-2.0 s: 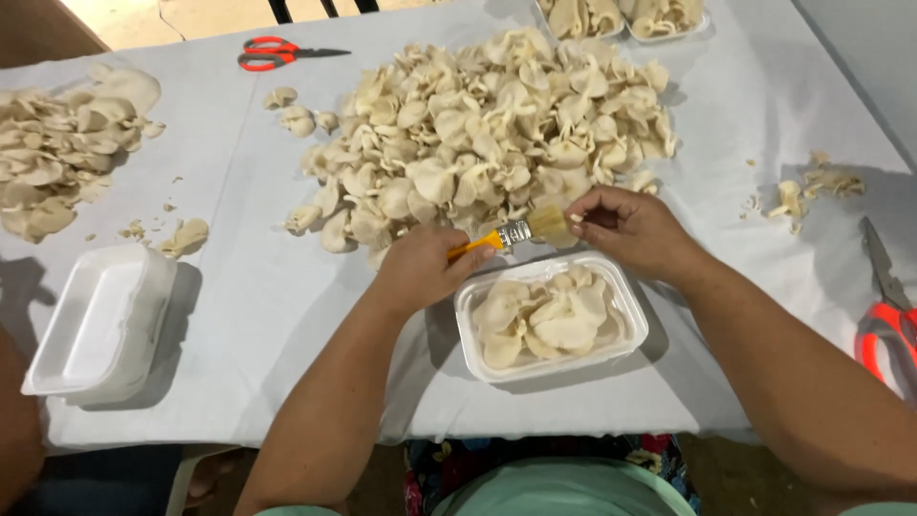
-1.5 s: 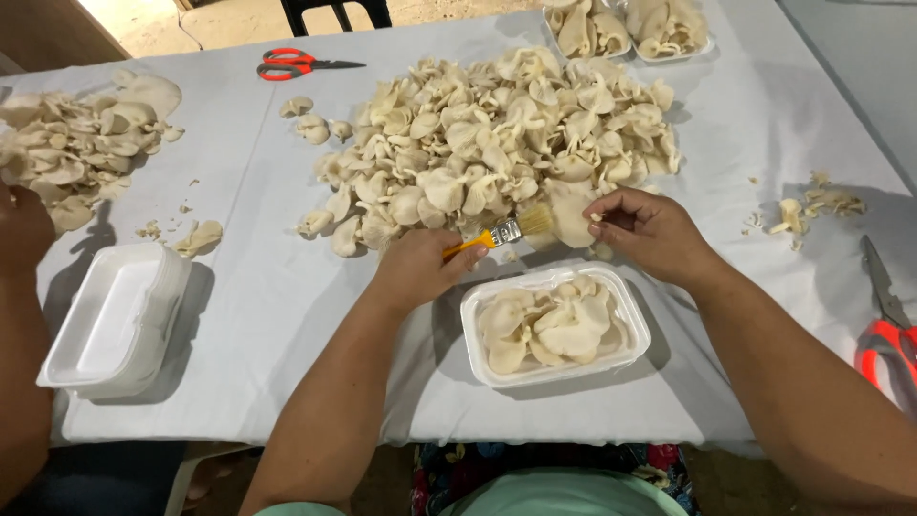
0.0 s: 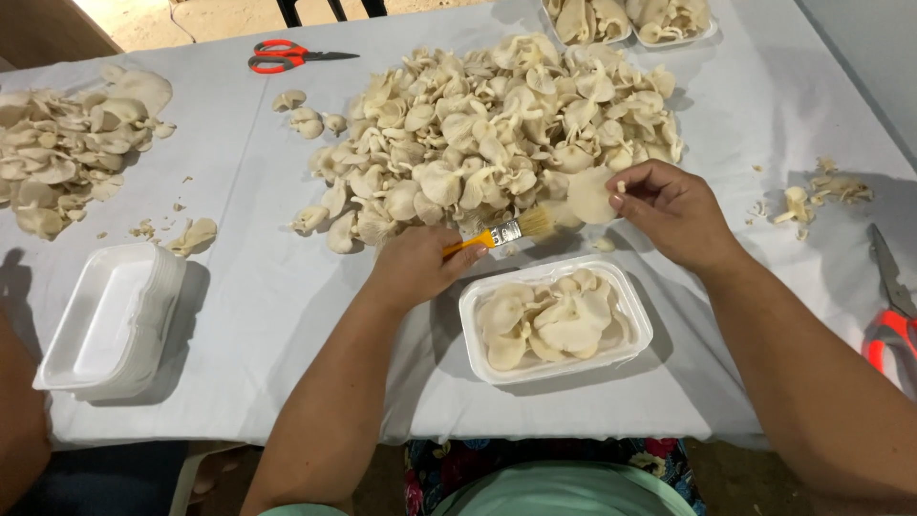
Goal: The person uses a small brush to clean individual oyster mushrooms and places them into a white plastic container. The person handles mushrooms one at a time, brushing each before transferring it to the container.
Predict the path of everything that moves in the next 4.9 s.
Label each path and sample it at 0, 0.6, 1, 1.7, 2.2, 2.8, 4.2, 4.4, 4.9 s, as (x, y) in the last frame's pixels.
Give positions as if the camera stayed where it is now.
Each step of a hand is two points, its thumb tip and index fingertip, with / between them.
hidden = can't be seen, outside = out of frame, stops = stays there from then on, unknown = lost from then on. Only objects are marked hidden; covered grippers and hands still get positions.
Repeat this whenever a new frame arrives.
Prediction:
small brush with orange handle: (497, 235) (518, 242) (509, 238) (499, 229) (513, 239) (497, 229) (506, 234) (502, 232) (497, 227)
round oyster mushroom: (592, 195) (567, 232) (581, 211) (588, 205) (568, 227) (586, 206) (580, 216) (584, 212) (586, 209)
left hand: (480, 248)/(452, 270) (499, 255)/(466, 274) (493, 255)/(464, 269) (484, 246)/(457, 263) (496, 256)/(469, 270) (482, 244)/(456, 261) (488, 251)/(461, 267) (487, 248)/(459, 266) (483, 243)/(457, 261)
right hand: (614, 199)/(613, 180) (584, 241)/(576, 219) (602, 215)/(599, 193) (608, 206)/(606, 187) (584, 231)/(582, 210) (608, 209)/(604, 189) (597, 215)/(596, 197) (603, 211)/(601, 193) (604, 209)/(602, 189)

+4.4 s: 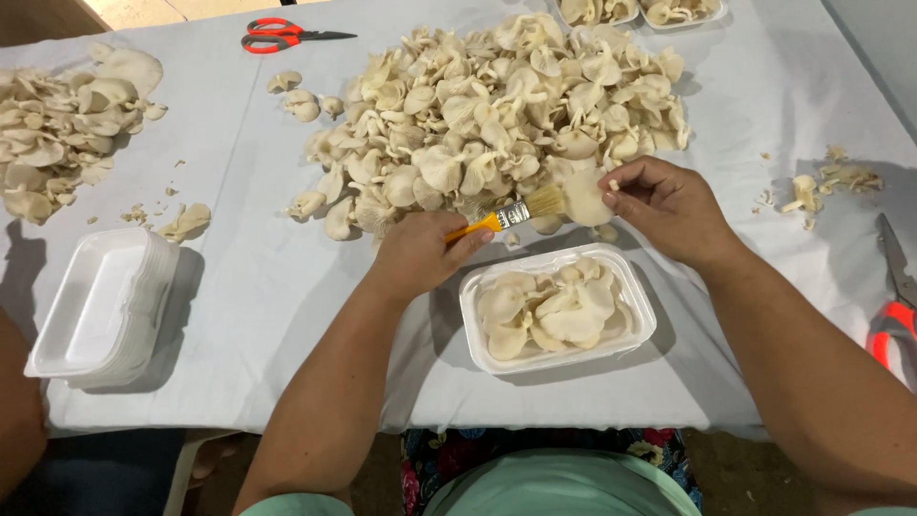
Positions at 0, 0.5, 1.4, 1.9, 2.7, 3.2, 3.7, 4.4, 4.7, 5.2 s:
round oyster mushroom: (587, 198) (589, 195) (576, 214) (589, 196) (571, 220) (593, 193) (590, 195) (516, 338) (509, 333) (507, 336)
right hand: (607, 197)/(605, 179) (608, 195)/(607, 175) (592, 214)/(589, 196) (610, 196)/(609, 178) (585, 222)/(582, 204) (613, 194)/(611, 174) (607, 196)/(611, 177) (535, 327)/(532, 319) (532, 324)/(529, 312) (542, 324)/(529, 287)

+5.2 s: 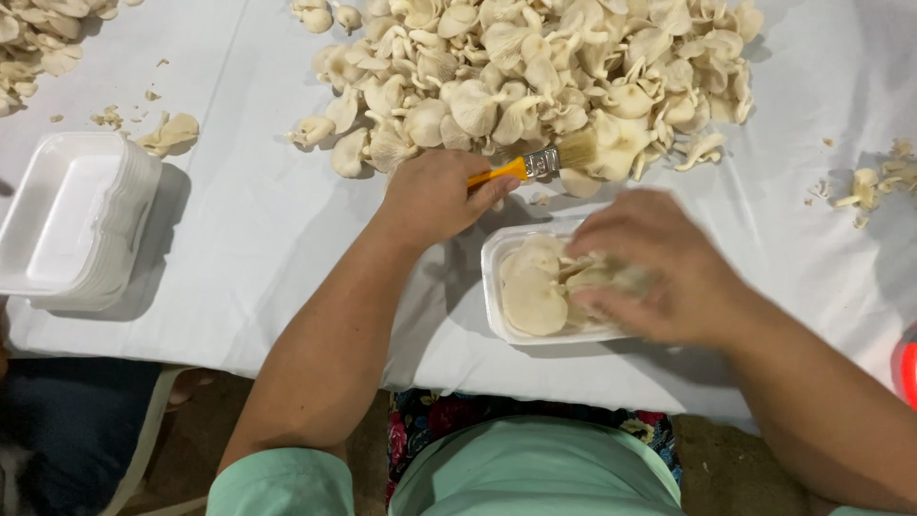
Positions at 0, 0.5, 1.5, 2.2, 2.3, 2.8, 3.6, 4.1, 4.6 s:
small brush with orange handle: (529, 166) (525, 157) (525, 159) (545, 179) (549, 181) (542, 178) (549, 188) (545, 183) (535, 177)
small oyster mushroom: hidden hidden (629, 102) (613, 161) (607, 170) (604, 169) (606, 176) (608, 173) (621, 164)
left hand: (517, 179)/(481, 200) (508, 178)/(471, 195) (511, 178)/(475, 194) (527, 197)/(489, 211) (528, 198)/(488, 212) (523, 195)/(486, 207) (531, 203)/(494, 213) (525, 202)/(487, 213) (514, 195)/(477, 210)
right hand: (575, 296)/(567, 255) (660, 143)/(643, 125) (642, 123)/(644, 107) (636, 171)/(642, 141) (628, 178)/(635, 143) (633, 176)/(635, 146) (628, 182)/(630, 160) (632, 180)/(636, 156) (647, 170)/(654, 145)

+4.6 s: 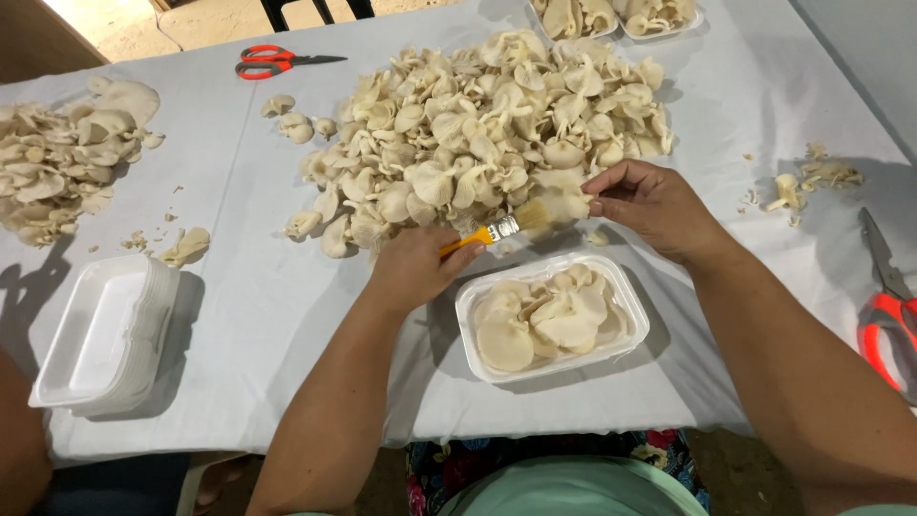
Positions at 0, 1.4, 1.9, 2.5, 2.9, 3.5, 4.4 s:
small oyster mushroom: (567, 206) (559, 214) (558, 223) (592, 230) (575, 246) (566, 274) hidden
right hand: (589, 208)/(592, 187) (580, 217)/(579, 196) (575, 228)/(571, 207) (598, 233)/(597, 213) (588, 257)/(585, 241) (576, 284)/(572, 270) (589, 234)/(579, 221)

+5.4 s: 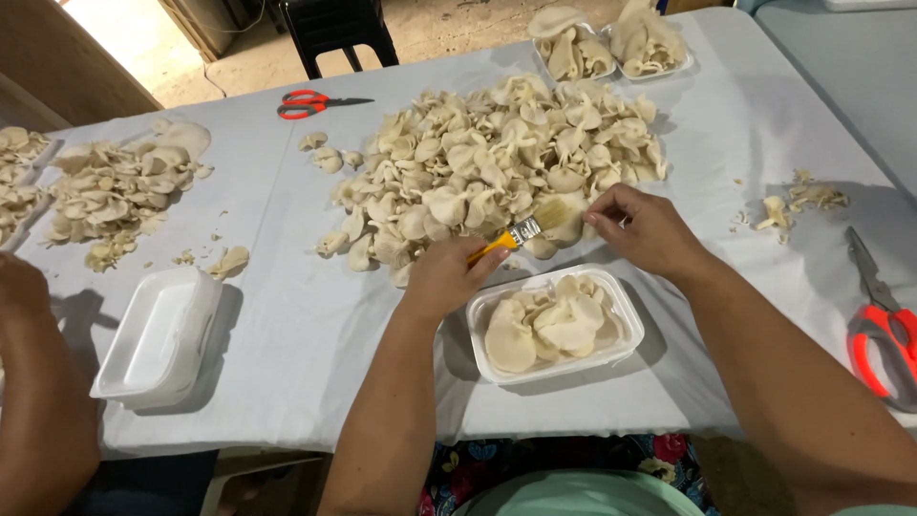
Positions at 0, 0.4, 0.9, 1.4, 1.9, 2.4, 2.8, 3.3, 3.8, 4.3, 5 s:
tiny oyster mushroom: (576, 219) (573, 220) (572, 224) (571, 223) (582, 206) (576, 223) (575, 223) (582, 217) (551, 280) (562, 277) hidden
right hand: (593, 225)/(592, 213) (591, 227)/(585, 214) (582, 232)/(581, 223) (583, 230)/(581, 220) (598, 207)/(598, 193) (591, 230)/(586, 217) (591, 226)/(586, 213) (595, 218)/(592, 207) (564, 279)/(560, 269) (561, 271)/(559, 269) (599, 222)/(593, 207)

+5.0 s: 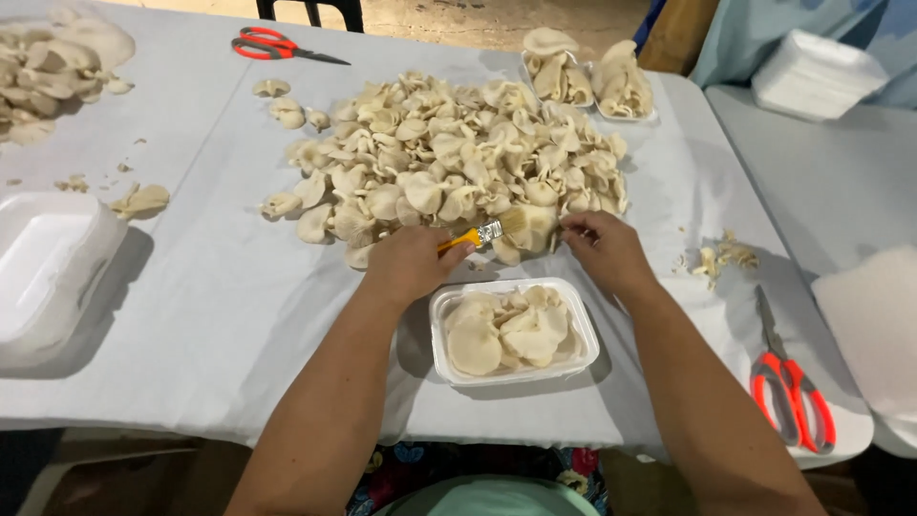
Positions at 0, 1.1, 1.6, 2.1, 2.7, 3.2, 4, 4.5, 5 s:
small brush with orange handle: (480, 234) (475, 228) (477, 230) (501, 239) (477, 225) (501, 242) (485, 229) (509, 248) (497, 243)
large oyster mushroom: (532, 226) (535, 228) (551, 227) (547, 239) (556, 234) (552, 235) (570, 220) (553, 234) (570, 220)
left hand: (469, 251)/(444, 264) (462, 243)/(441, 258) (465, 243)/(440, 263) (486, 255)/(459, 267) (464, 240)/(438, 261) (487, 257)/(458, 274) (471, 249)/(445, 266) (493, 261)/(461, 278) (486, 259)/(455, 274)
right hand: (566, 238)/(562, 222) (569, 230)/(563, 215) (586, 224)/(578, 207) (574, 230)/(564, 210) (588, 226)/(581, 206) (583, 231)/(576, 213) (603, 221)/(601, 202) (582, 231)/(577, 212) (604, 222)/(601, 202)

